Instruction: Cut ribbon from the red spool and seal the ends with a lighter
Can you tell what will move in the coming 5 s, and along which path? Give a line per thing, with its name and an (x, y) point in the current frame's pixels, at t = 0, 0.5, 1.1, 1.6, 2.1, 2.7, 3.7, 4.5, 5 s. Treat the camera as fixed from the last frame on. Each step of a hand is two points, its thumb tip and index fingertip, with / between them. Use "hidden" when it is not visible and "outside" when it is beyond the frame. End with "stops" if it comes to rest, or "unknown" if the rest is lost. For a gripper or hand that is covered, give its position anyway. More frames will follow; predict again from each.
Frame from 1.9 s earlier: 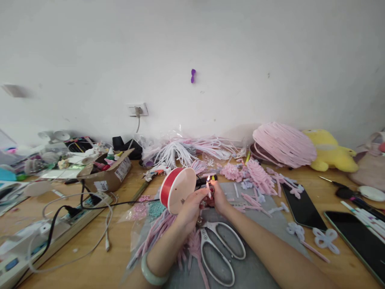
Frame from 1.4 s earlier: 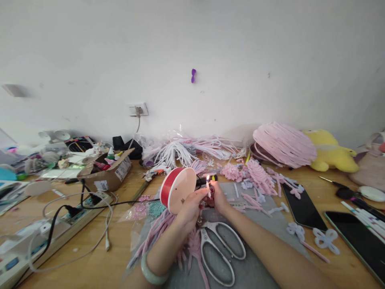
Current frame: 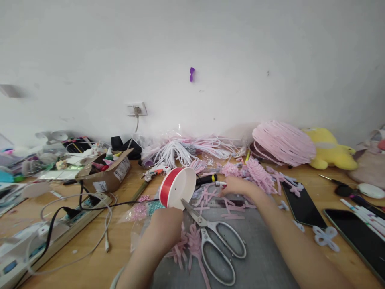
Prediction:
small patterned lighter: (223, 185) (219, 174) (212, 188) (211, 190) (210, 193) (211, 192) (211, 193) (212, 190) (214, 180)
short pink pipe cleaner piece: (225, 201) (209, 187) (202, 186) (203, 187) (205, 187) (206, 187) (205, 188) (200, 184) (203, 186)
left hand: (171, 228)/(177, 231) (209, 197)/(209, 204) (205, 187)/(203, 196) (205, 187)/(206, 195) (207, 187)/(208, 196) (207, 188)/(208, 197) (208, 186)/(209, 197) (203, 183)/(206, 187) (203, 189)/(204, 184)
right hand: (221, 197)/(217, 189) (208, 178)/(211, 180) (209, 172)/(206, 189) unknown

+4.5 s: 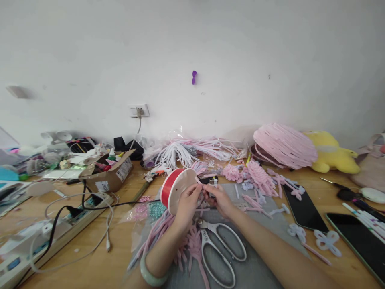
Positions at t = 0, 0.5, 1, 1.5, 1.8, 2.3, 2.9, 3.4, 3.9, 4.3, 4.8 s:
small patterned lighter: (212, 191) (214, 181) (215, 190) (210, 194) stops
short pink pipe cleaner piece: (201, 185) (204, 188) (209, 193) stops
left hand: (203, 184)/(206, 188) (204, 191)/(205, 186) (209, 196)/(210, 203) (212, 189)/(210, 198) stops
right hand: (204, 186)/(205, 194) (208, 190)/(214, 193) (211, 177)/(212, 192) (208, 180)/(208, 192) (207, 181)/(208, 191) (208, 183)/(206, 193) (208, 183)/(205, 195) (210, 177)/(205, 195) (209, 182)/(207, 194) stops

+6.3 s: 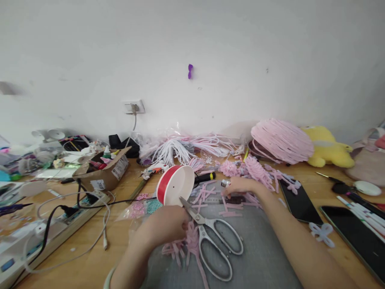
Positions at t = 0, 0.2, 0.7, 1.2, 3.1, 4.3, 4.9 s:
small patterned lighter: (226, 184) (220, 188) (214, 179) (214, 180) hidden (210, 191) (210, 191)
short pink pipe cleaner piece: (225, 204) (224, 205) (203, 187) (201, 186) (207, 187) stops
left hand: (182, 229)/(182, 236) (176, 225)/(180, 230) (206, 192)/(207, 198) (202, 187)/(204, 193) (210, 188)/(211, 194) stops
right hand: (221, 194)/(229, 197) (221, 202)/(227, 199) (203, 182)/(206, 186) (202, 181)/(205, 186) unknown

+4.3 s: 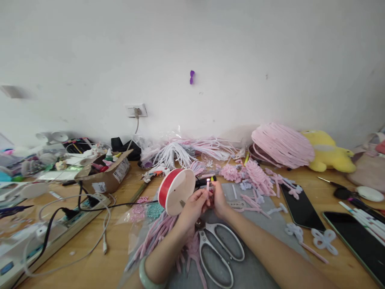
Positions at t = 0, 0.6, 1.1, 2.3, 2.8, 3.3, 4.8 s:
short pink pipe cleaner piece: (208, 189) (208, 188) (198, 183) (204, 189) (208, 195) (208, 193) (206, 192)
left hand: (211, 191)/(210, 200) (210, 190)/(211, 199) (201, 184)/(203, 186) (202, 195)/(205, 197) (212, 194)/(211, 199) (211, 192)/(209, 197) (209, 190)/(207, 196)
right hand: (211, 183)/(208, 197) (211, 181)/(208, 197) (202, 189)/(200, 191) (205, 189)/(212, 194) (212, 178)/(212, 193) (209, 181)/(208, 193) (207, 180)/(207, 193)

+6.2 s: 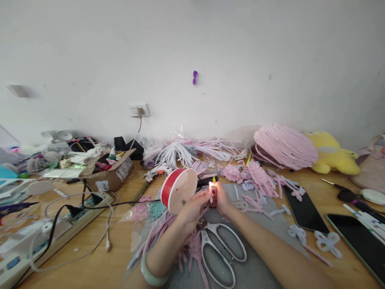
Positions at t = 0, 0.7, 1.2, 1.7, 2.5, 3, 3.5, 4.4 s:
small patterned lighter: (214, 196) (213, 196) (227, 186) (227, 197) (218, 180) (216, 188) (215, 190) (214, 194)
short pink pipe cleaner piece: (211, 191) (209, 192) (196, 222) hidden hidden hidden hidden hidden
short pink pipe cleaner piece: hidden hidden hidden (232, 209) (208, 186) (206, 185) (208, 186) (210, 187)
left hand: (213, 192)/(213, 197) (212, 191)/(211, 198) (187, 224)/(189, 231) (188, 227)/(189, 228) (210, 186)/(209, 199) (208, 186)/(209, 196) (208, 189)/(209, 200) (211, 192)/(211, 202)
right hand: (211, 182)/(211, 193) (212, 179)/(209, 193) (226, 199)/(232, 195) (234, 211)/(234, 208) (206, 182)/(208, 183) (211, 174)/(210, 188) (215, 176)/(213, 193) (213, 179)/(212, 192)

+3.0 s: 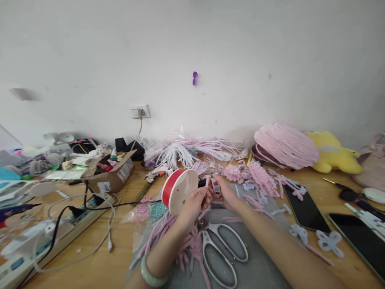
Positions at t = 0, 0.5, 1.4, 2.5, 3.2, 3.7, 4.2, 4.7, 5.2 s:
short pink pipe cleaner piece: (207, 185) (209, 186) (211, 188) (210, 188) (205, 185) (209, 187) (206, 187) (208, 189) (211, 193)
left hand: (209, 186)/(210, 196) (209, 189)/(210, 200) (212, 192)/(212, 202) (212, 190)/(210, 200) (208, 186)/(209, 196) (213, 190)/(212, 199) (203, 193)/(207, 186) (209, 191)/(209, 195) (217, 192)/(213, 200)
right hand: (212, 175)/(211, 188) (215, 176)/(214, 193) (213, 179)/(213, 193) (213, 179)/(213, 192) (210, 181)/(210, 193) (208, 181)/(209, 188) (204, 188)/(206, 192) (219, 174)/(216, 190) (214, 180)/(214, 192)

